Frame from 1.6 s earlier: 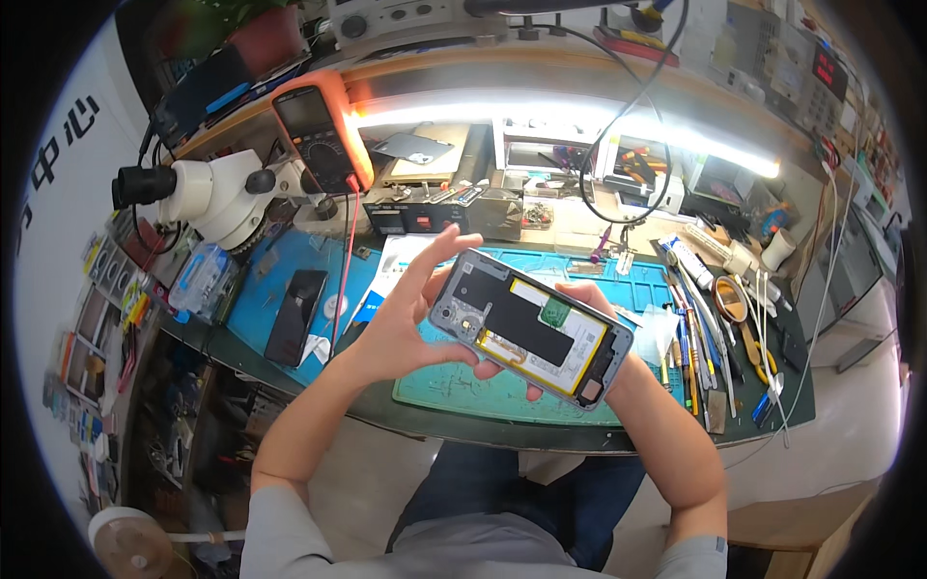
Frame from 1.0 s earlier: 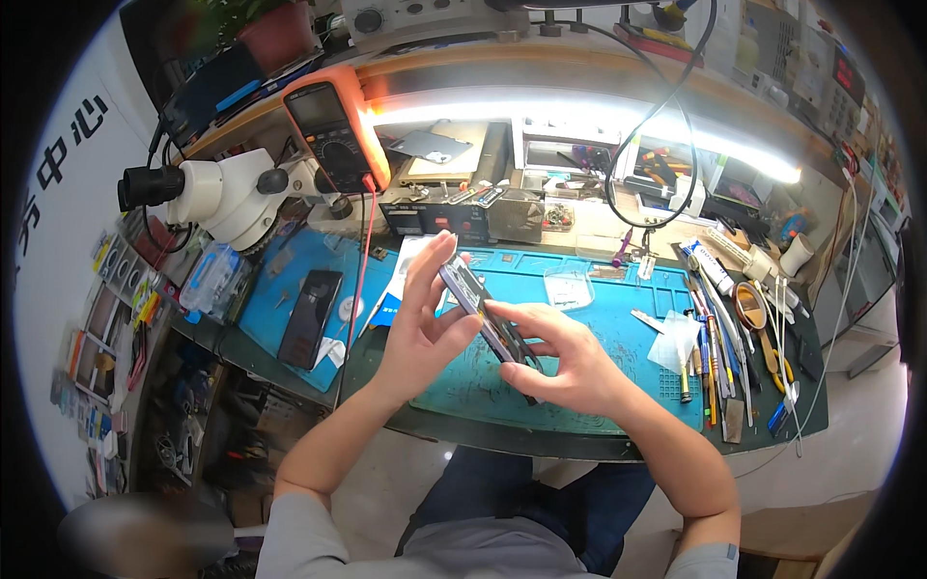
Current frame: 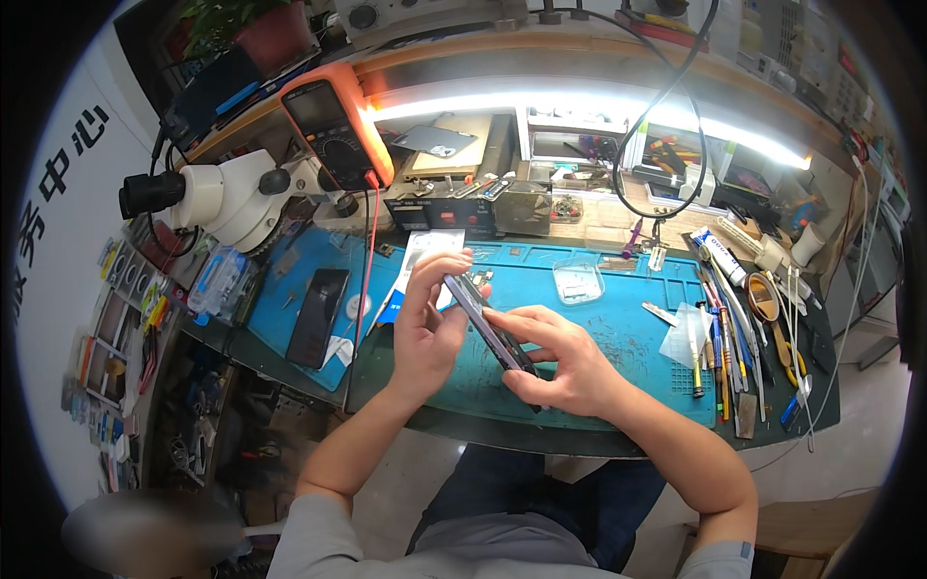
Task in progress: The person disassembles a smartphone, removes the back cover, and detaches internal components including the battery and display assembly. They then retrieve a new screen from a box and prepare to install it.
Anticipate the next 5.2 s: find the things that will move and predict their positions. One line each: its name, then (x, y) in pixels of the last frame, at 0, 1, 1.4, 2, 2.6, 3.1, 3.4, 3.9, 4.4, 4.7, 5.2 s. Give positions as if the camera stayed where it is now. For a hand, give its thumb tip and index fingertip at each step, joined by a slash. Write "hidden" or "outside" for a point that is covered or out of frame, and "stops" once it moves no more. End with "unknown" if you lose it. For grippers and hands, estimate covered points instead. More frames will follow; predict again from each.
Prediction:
smartphone with exposed battery: (491, 329) (476, 342) (472, 344) (491, 314) (499, 318) (503, 304) (502, 310) (495, 338) (493, 361) (493, 365) (532, 346)
gray phone back frame: (495, 329) (475, 339) (474, 341) (492, 314) (498, 318) (487, 326) (490, 337) (489, 369) (495, 396) (495, 400) (530, 352)
left hand: (469, 309)/(465, 264) (441, 319)/(434, 298) (414, 311)/(432, 299) (450, 303)/(449, 258) (449, 296)/(449, 246) (440, 297)/(446, 262) (433, 299)/(449, 275) (435, 341)/(451, 325) (436, 358)/(453, 328) (436, 344)/(451, 332) (470, 343)/(458, 282)
right hand: (512, 382)/(488, 313) (491, 402)/(476, 331) (482, 407)/(472, 333) (495, 378)/(528, 290) (546, 301)/(487, 304) (512, 358)/(518, 290) (518, 358)/(517, 295) (528, 378)/(503, 327) (534, 394)/(496, 352) (533, 396)/(494, 355) (553, 344)/(532, 355)

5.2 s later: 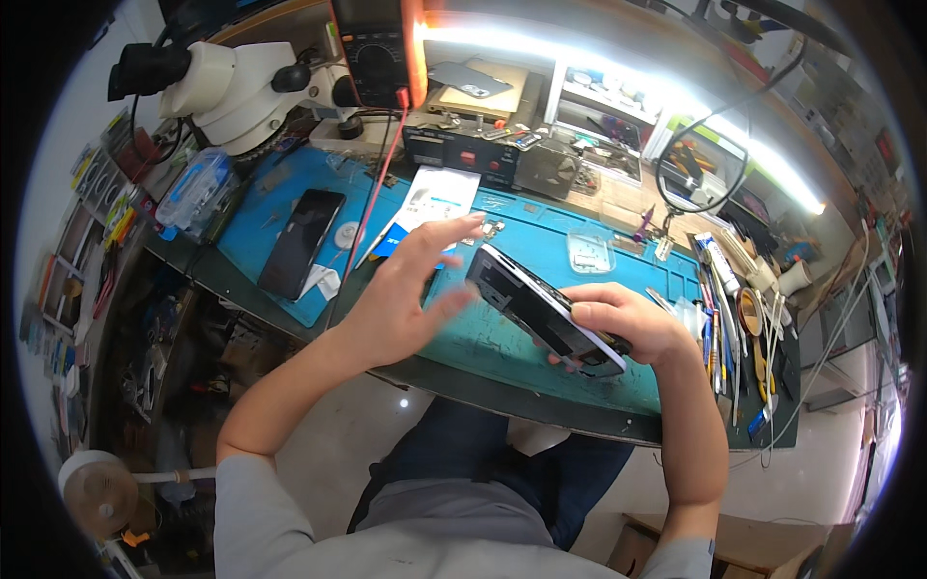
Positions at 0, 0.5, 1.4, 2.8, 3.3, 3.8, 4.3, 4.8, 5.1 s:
smartphone with exposed battery: (542, 308) (569, 327) (577, 316) (574, 329) stops
gray phone back frame: (539, 314) (568, 327) (572, 366) (562, 367) (560, 365) (560, 364) (562, 367) stops
left hand: (483, 294)/(483, 225) (510, 350)/(541, 277) (488, 395)/(517, 349) (487, 401)/(517, 297) (488, 399)/(518, 297) (487, 399)/(516, 294) (485, 398)/(511, 292) (484, 397)/(510, 292) (486, 399)/(517, 297)
right hand: (569, 309)/(536, 317) (622, 284)/(593, 293) (601, 332)/(598, 321) (555, 315)/(554, 314) (558, 322)/(555, 322) (556, 321)/(549, 322) (546, 322)/(535, 322) (550, 317)/(541, 315) (553, 323)/(550, 319)

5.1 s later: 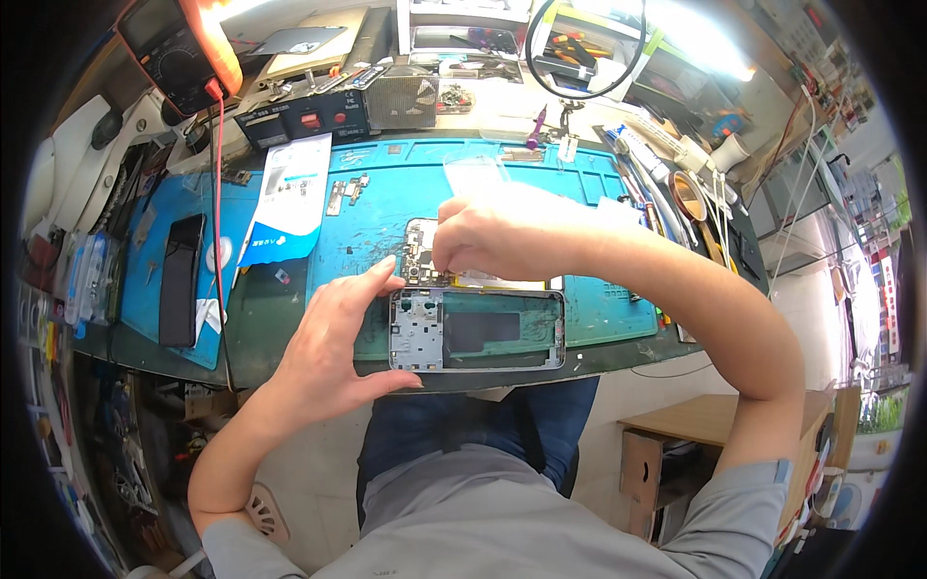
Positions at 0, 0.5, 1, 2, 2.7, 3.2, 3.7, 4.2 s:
gray phone back frame: (477, 330) (475, 328) (473, 328) (478, 326) (535, 108) (529, 116) stops
left hand: (410, 379)/(395, 260) (411, 377)/(395, 260) (413, 377)/(393, 259) (413, 378)/(386, 290) (422, 307)/(407, 198) (424, 299)/(417, 197) stops
right hand: (455, 272)/(452, 267) (464, 274)/(458, 272) (456, 275)/(462, 267) (552, 303)/(542, 281) (568, 114)/(563, 133) (487, 236)/(477, 229) (471, 240)/(464, 231) (471, 228)/(467, 220)

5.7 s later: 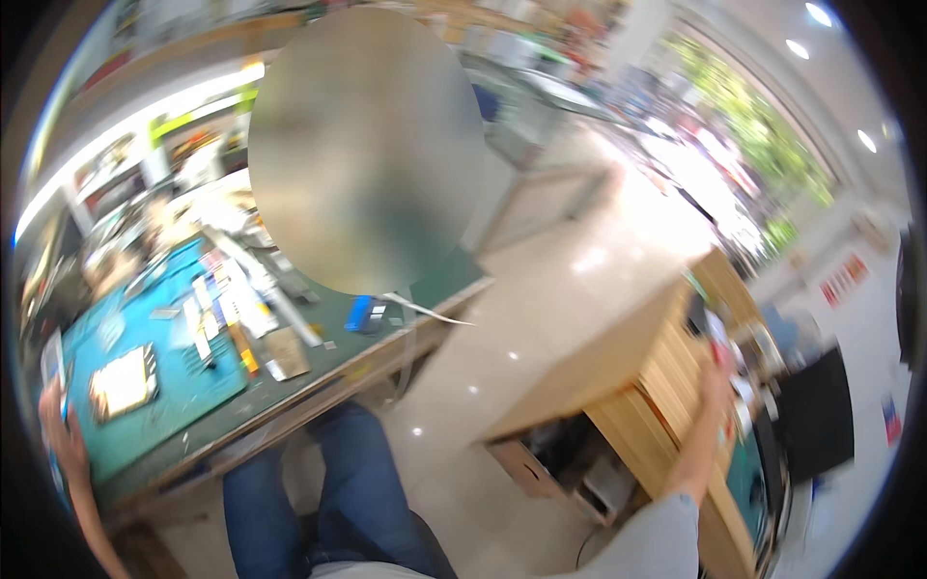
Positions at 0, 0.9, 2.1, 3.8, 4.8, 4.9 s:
red and white screen box: (718, 342) (753, 353) (138, 455) (130, 495) (125, 488) (128, 497)
metal craft knife: hidden hidden hidden hidden (197, 319) (176, 355)
right hand: (714, 363)/(730, 352) (737, 357)/(749, 374) (257, 303)/(259, 298) (257, 237)/(241, 241) (183, 342)/(185, 339) (161, 359)/(158, 354)

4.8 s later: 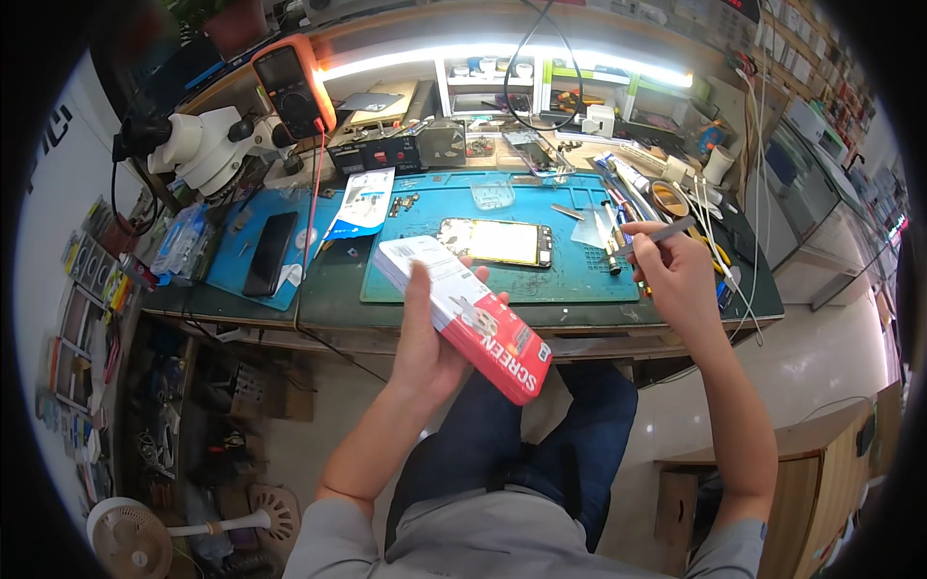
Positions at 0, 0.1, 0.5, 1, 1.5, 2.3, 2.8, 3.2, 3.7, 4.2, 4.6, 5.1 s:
red and white screen box: (466, 317) (474, 325) (511, 384) (518, 398) (518, 401) (519, 400) (500, 385) (521, 397) (533, 430) (518, 447) (507, 413) (516, 435)
metal craft knife: (659, 234) (660, 247) (650, 348) (627, 396) (625, 397) (646, 404) (728, 328) hidden hidden hidden hidden hidden
left hand: (419, 271)/(463, 255) (452, 297)/(487, 256) (506, 419)/(528, 375) (508, 424)/(536, 391) (507, 433)/(533, 393) (507, 429)/(533, 390) (495, 416)/(513, 376) (507, 411)/(515, 362) (500, 405)/(488, 357) (470, 427)/(468, 414) (466, 413)/(464, 410) (489, 424)/(493, 409)
right hand: (640, 243)/(627, 242) (649, 243)/(627, 238) (613, 363)/(598, 343) (575, 416)/(564, 393) (578, 409)/(565, 391) (602, 413)/(593, 401) (689, 320)/(683, 307) (668, 244)/(657, 213) (554, 437)/(527, 415) (531, 438)/(517, 426) (500, 427)/(506, 387) (526, 425)/(533, 397)

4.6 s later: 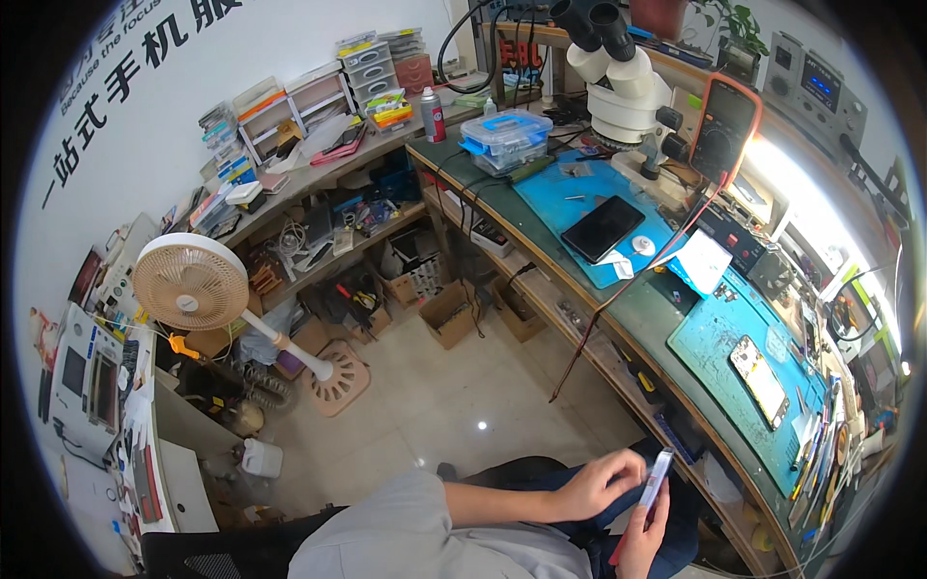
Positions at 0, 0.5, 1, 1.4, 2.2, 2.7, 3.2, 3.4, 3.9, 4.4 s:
red and white screen box: (646, 501) (637, 521) (619, 506) (601, 472) (675, 493) outside outside outside hidden hidden
left hand: (636, 479)/(637, 475) (635, 498)/(640, 490) (617, 473)/(618, 470) (597, 490)/(593, 473) (603, 555)/(628, 528) (630, 537)/(625, 540) (692, 496)/(692, 491) (678, 538)/(683, 529) unknown
right hand: (634, 506)/(662, 481) (652, 520)/(668, 504) (629, 505)/(635, 495) (630, 456)/(617, 462) (676, 514)/(657, 509) outside outside outside unknown

